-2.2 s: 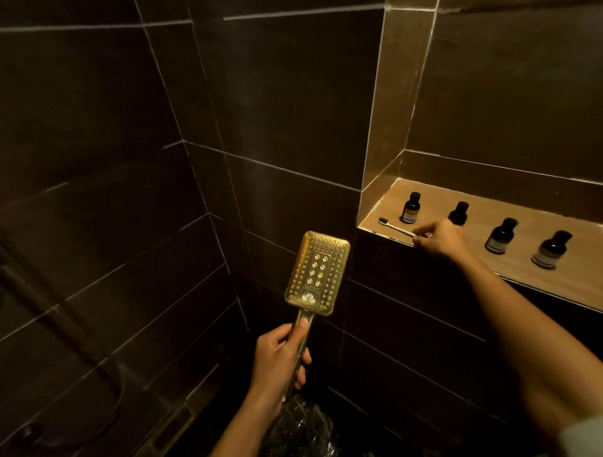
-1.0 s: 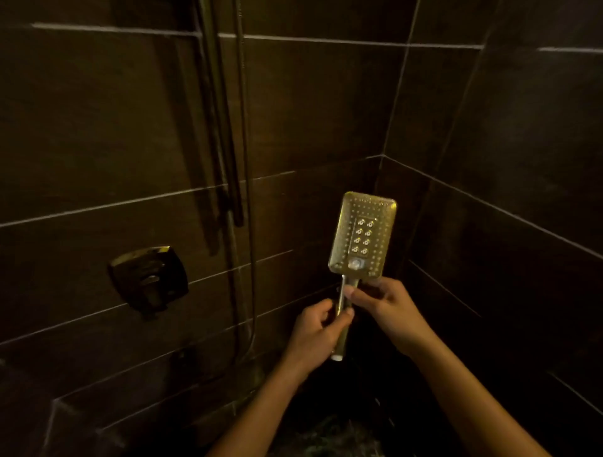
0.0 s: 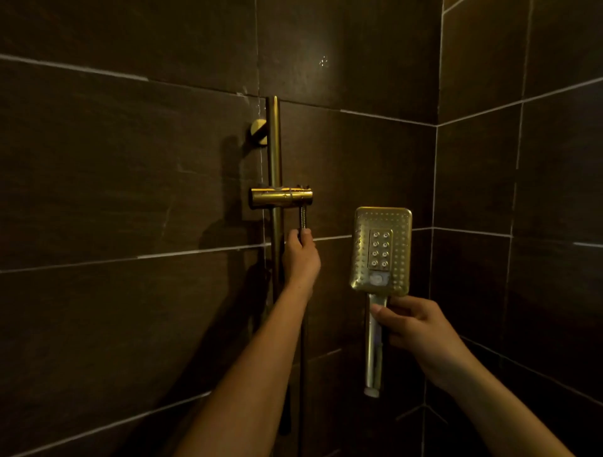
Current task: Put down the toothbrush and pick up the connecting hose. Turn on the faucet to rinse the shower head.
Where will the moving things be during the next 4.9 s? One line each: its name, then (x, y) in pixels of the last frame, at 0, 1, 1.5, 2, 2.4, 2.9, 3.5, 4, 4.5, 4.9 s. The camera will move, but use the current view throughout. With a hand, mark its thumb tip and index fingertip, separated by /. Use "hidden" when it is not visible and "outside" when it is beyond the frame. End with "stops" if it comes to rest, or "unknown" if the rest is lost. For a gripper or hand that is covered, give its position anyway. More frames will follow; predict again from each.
rectangular metal shower head: (381, 266) (390, 305) (347, 385) (320, 411) (334, 421) (340, 445) outside outside outside outside
flexible metal shower hose: (302, 349) (318, 455) outside outside outside outside outside outside outside outside
left hand: (306, 229)/(313, 230) (313, 335)/(317, 336) outside outside outside outside outside outside outside outside
right hand: (374, 308)/(365, 305) (384, 348)/(378, 340) (341, 430)/(337, 423) outside/(312, 453) outside outside outside outside outside outside

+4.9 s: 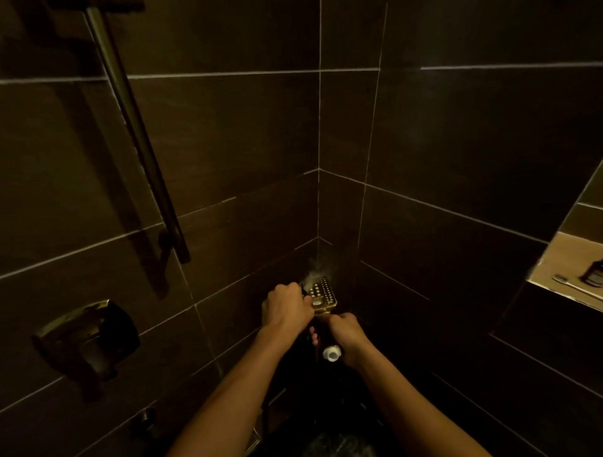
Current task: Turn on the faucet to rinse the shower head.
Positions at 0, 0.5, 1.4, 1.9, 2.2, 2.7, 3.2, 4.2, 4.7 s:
rectangular metal shower head: (321, 299) (320, 296) (320, 275) (326, 270) (326, 262) (322, 264) (323, 264) (329, 260) (317, 262)
flexible metal shower hose: (263, 415) (258, 418) (271, 383) (275, 363) (271, 368) (275, 356) (278, 352) (288, 353) (303, 256)
left hand: (309, 295)/(299, 298) (307, 291)/(298, 297) (323, 285)/(310, 293) (311, 272)/(303, 276) (311, 274)/(305, 277) (309, 260)/(302, 262) (309, 258)/(302, 262) (323, 269)/(315, 275) (306, 259)/(298, 263)
right hand: (319, 322)/(312, 326) (318, 318)/(311, 324) (323, 293)/(318, 297) (325, 286)/(323, 292) (324, 278)/(321, 283) (325, 282)/(318, 285) (325, 282)/(319, 286) (329, 276)/(324, 280) (319, 280)/(312, 284)

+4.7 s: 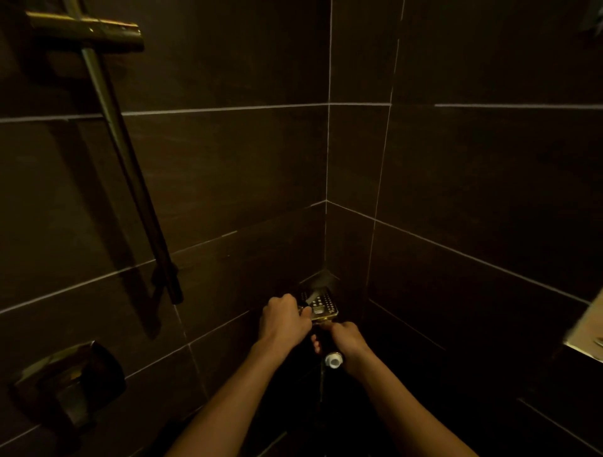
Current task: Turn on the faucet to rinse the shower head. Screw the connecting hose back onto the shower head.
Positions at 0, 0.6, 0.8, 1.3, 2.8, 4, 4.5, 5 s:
rectangular metal shower head: (320, 308) (308, 303) (300, 298) (270, 270) (292, 251) (359, 244) (350, 248) (317, 258)
flexible metal shower hose: (303, 303) (219, 414) (178, 455) outside outside outside outside outside
left hand: (307, 307)/(299, 311) (245, 330)/(236, 341) (198, 361)/(189, 373) (115, 417)/(98, 436) (211, 395)/(214, 404) (351, 389)/(359, 385) (350, 394)/(351, 395) (340, 395)/(344, 384)
right hand: (322, 329)/(314, 333) (310, 324)/(301, 329) (302, 318)/(294, 323) (268, 296)/(262, 286) (290, 281)/(284, 272) (351, 293)/(339, 283) (358, 297)/(336, 285) (320, 309)/(318, 307)

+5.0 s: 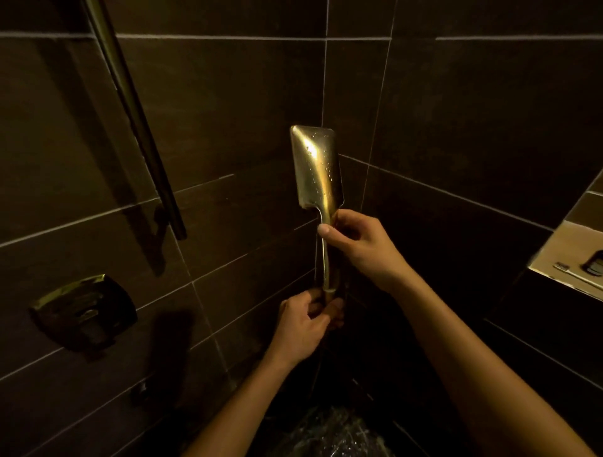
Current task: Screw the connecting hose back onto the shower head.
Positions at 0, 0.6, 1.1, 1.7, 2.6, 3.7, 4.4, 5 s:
rectangular metal shower head: (318, 183) (336, 178) (320, 181) (313, 180) (327, 185) (331, 181) (320, 176) (335, 179)
flexible metal shower hose: (317, 369) (311, 358) (311, 368) (311, 357) (316, 362) (318, 381) (314, 375) (312, 377)
left hand: (336, 303)/(340, 295) (325, 302)/(331, 299) (331, 302)/(333, 302) (328, 300)/(329, 294) (335, 309)/(335, 310) (337, 318)/(340, 315) (337, 316)/(339, 318) (339, 315)/(339, 311)
right hand: (321, 227)/(319, 228) (327, 226)/(313, 235) (307, 236)/(320, 228) (309, 243)/(314, 224) (318, 249)/(315, 235) (325, 252)/(320, 234) (333, 251)/(317, 234) (326, 259)/(315, 232)

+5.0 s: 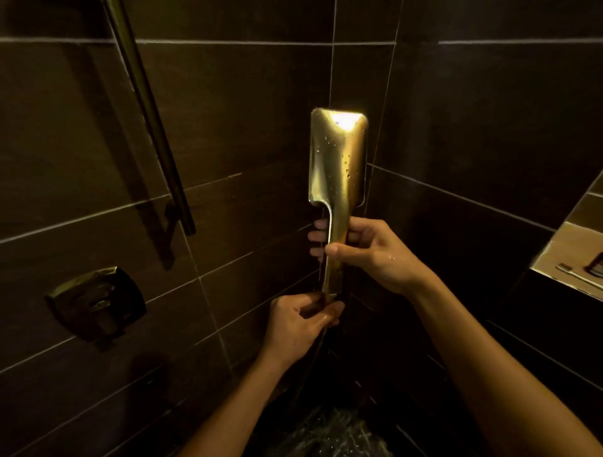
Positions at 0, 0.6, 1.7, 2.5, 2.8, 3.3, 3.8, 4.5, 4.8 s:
rectangular metal shower head: (337, 174) (350, 182) (340, 172) (341, 179) (341, 173) (356, 174) (345, 174) (334, 189) (358, 200)
flexible metal shower hose: (312, 364) (311, 372) (310, 371) (302, 392) (315, 375) (321, 377) (331, 386) (311, 379) (322, 382)
left hand: (339, 305)/(340, 302) (331, 309)/(334, 313) (335, 307)/(338, 307) (334, 308)/(334, 308) (331, 306)/(338, 307) (343, 309)/(347, 323) (376, 314)/(353, 341) (348, 294)/(349, 288) (362, 300)/(363, 295)
right hand: (328, 251)/(317, 225) (326, 248)/(320, 238) (340, 249)/(321, 231) (321, 246)/(322, 233) (340, 237)/(319, 222) (328, 243)/(333, 237) (309, 224)/(333, 249) (313, 228)/(324, 242) (326, 236)/(336, 251)

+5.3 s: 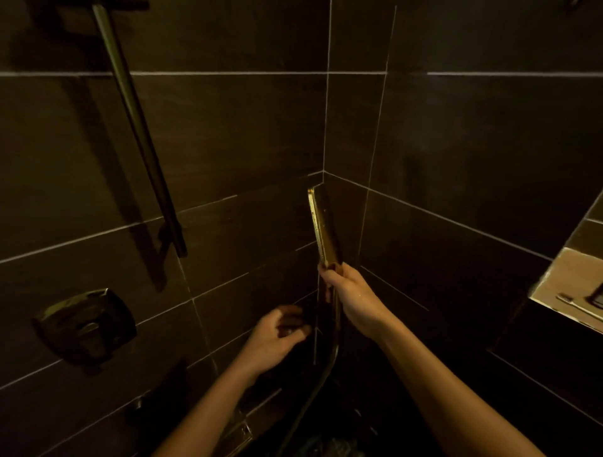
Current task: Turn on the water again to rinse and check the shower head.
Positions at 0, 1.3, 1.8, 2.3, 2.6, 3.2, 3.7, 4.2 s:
rectangular metal shower head: (326, 237) (281, 286) (289, 295) (291, 296) (295, 296) (313, 272) (301, 297) (303, 282)
flexible metal shower hose: (312, 400) (220, 433) (229, 437) (233, 447) (234, 448) (216, 408) (242, 454) (213, 450)
metal faucet lever: (92, 343) (79, 338) stops
left hand: (308, 330)/(305, 314) (99, 355)/(89, 351) (98, 354)/(91, 352) (97, 359)/(89, 352) (99, 356)/(90, 351) (100, 358)/(90, 352) (102, 358)/(89, 351) (105, 358)/(95, 354)
right hand: (319, 268)/(317, 275) (270, 309)/(277, 314) (279, 319)/(284, 323) (279, 320)/(287, 325) (283, 321)/(289, 327) (293, 296)/(294, 302) (293, 323)/(300, 329) (294, 309)/(299, 313)

